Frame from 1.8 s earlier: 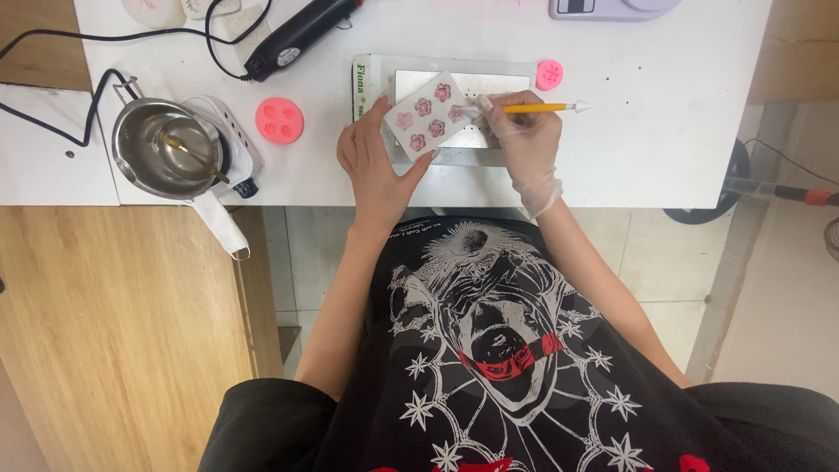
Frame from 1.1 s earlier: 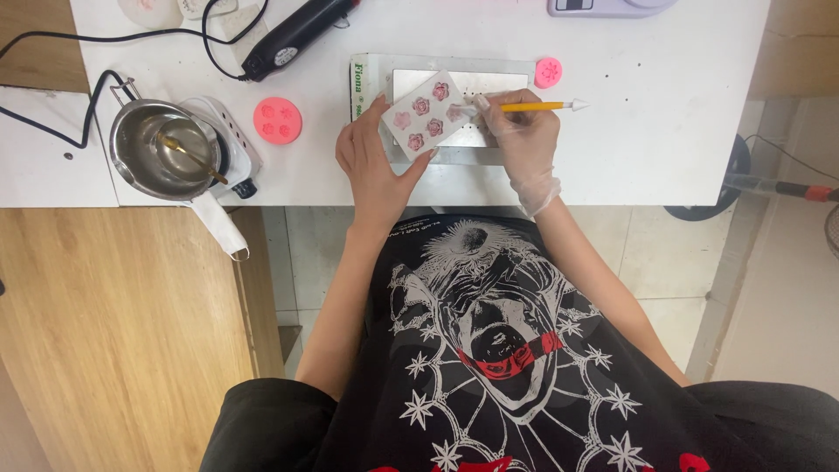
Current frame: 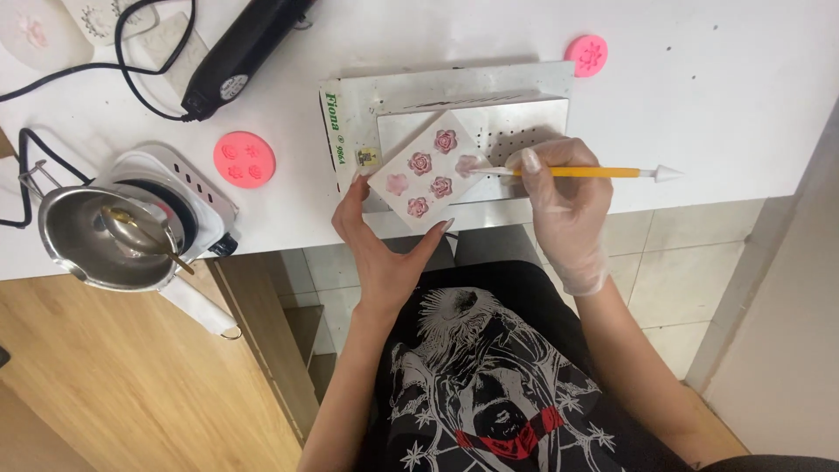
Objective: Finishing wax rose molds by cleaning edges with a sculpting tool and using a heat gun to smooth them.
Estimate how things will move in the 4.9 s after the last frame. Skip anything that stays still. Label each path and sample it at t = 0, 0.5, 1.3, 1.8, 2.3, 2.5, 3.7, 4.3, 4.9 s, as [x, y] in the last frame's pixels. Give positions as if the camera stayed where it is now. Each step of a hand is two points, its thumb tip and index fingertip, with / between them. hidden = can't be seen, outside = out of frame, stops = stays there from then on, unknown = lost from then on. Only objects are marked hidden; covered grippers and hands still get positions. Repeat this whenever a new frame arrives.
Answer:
white silicone mold with six pink wax roses: [430, 173] [436, 170] [431, 174] [401, 284] [401, 355] [411, 357] [414, 389] [373, 456] [369, 442]
yellow sculpting tool with white tips: [579, 172] [600, 183] [605, 186] [511, 225] [522, 226] [511, 223] [586, 159] [558, 128] [476, 135]
left hand: [442, 225]/[358, 179] [435, 228]/[359, 173] [435, 227]/[354, 176] [427, 239]/[361, 188] [427, 236]/[357, 192] [428, 236]/[362, 194] [426, 233]/[339, 199] [356, 255]/[293, 193] [344, 251]/[297, 179]
right hand: [529, 155]/[533, 164] [545, 153]/[549, 168] [545, 165]/[550, 173] [467, 222]/[473, 215] [482, 223]/[487, 217] [475, 227]/[481, 219] [544, 158]/[550, 160] [501, 146]/[509, 136] [431, 157]/[439, 148]

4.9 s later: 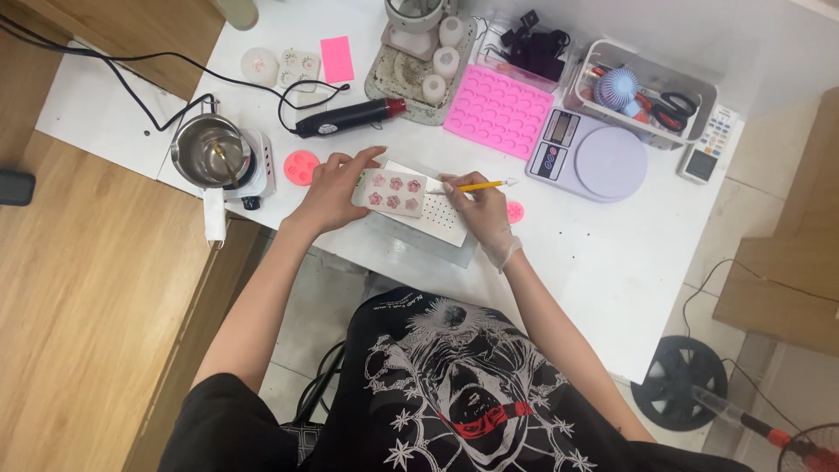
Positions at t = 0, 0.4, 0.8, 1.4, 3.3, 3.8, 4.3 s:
white silicone mold with six pink wax roses: [393, 193] [395, 194] [418, 193] [422, 128] stops
yellow sculpting tool with white tips: [475, 186] [489, 159] [474, 162] [470, 172] [458, 104] stops
black heat gun with red nozzle: [349, 117] [349, 117] [349, 117] [349, 117] [334, 117] [408, 104] [415, 163]
left hand: [365, 215]/[382, 149] [368, 210]/[392, 144] [387, 199]/[423, 142] [383, 298]/[370, 263] unknown
right hand: [447, 185]/[452, 188] [463, 161]/[464, 160] [449, 175]/[447, 183] [478, 187]/[488, 179] [325, 146]/[305, 108] outside/[374, 22] [427, 31]/[378, 76]

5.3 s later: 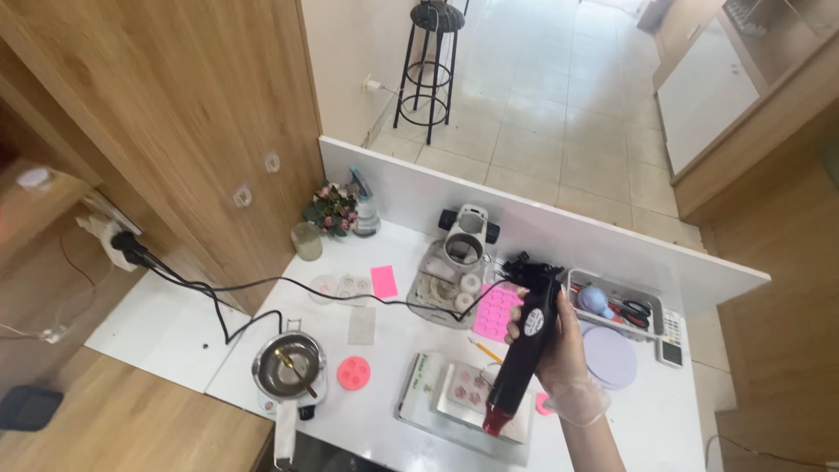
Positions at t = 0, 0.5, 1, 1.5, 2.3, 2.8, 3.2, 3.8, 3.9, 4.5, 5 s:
black heat gun with red nozzle: [523, 354] [556, 301] [521, 330] [514, 326] [541, 330] [548, 334] [547, 336] [543, 337] [542, 336] [536, 327] [531, 317]
small white tissue wad: hidden hidden hidden outside [461, 360] [458, 363] [460, 364] [441, 357] [440, 357] hidden hidden
left hand: [311, 400]/[304, 401] outside outside [432, 434]/[426, 433] [468, 370]/[462, 355] [466, 367]/[461, 356] [466, 363]/[461, 360] [452, 356]/[449, 352] [451, 356]/[449, 352] [439, 361]/[458, 344] [439, 364]/[455, 353]
right hand: [562, 288]/[519, 292] [604, 283]/[551, 276] [559, 325]/[524, 307] [544, 315]/[515, 305] [577, 318]/[538, 311] [581, 328]/[547, 314] [585, 327]/[546, 317] [581, 327]/[541, 317] [580, 325]/[539, 315] [572, 315]/[534, 307] [563, 305]/[532, 296]

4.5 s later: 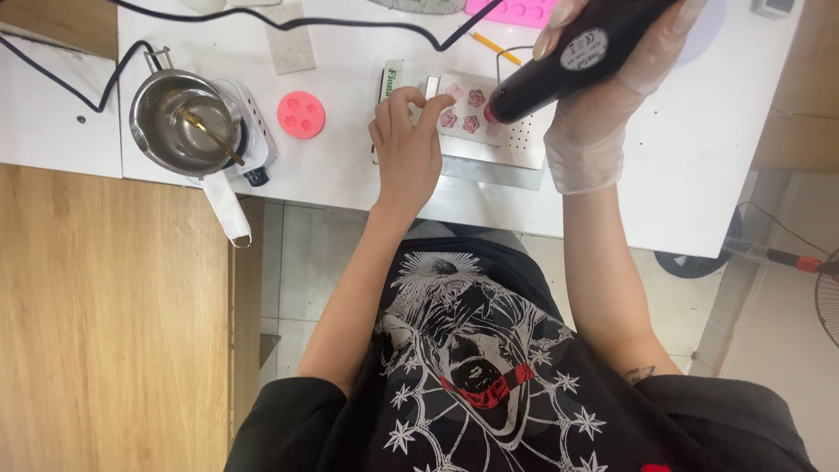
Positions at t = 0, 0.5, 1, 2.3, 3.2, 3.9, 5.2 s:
black heat gun with red nozzle: [587, 52] [582, 34] [534, 39] [517, 54] [526, 51] stops
small white tissue wad: hidden hidden [438, 115] hidden hidden [430, 115] [430, 92]
left hand: [428, 128]/[451, 98] [428, 133]/[448, 113] [438, 127]/[441, 98] [465, 127]/[450, 89] [461, 126]/[430, 73] [440, 124]/[423, 89] [428, 97]/[422, 79]
right hand: [685, 29]/[591, 12] [673, 7]/outside [616, 16]/[532, 4] [570, 39]/outside [577, 34]/outside [579, 37]/outside [576, 42]/outside

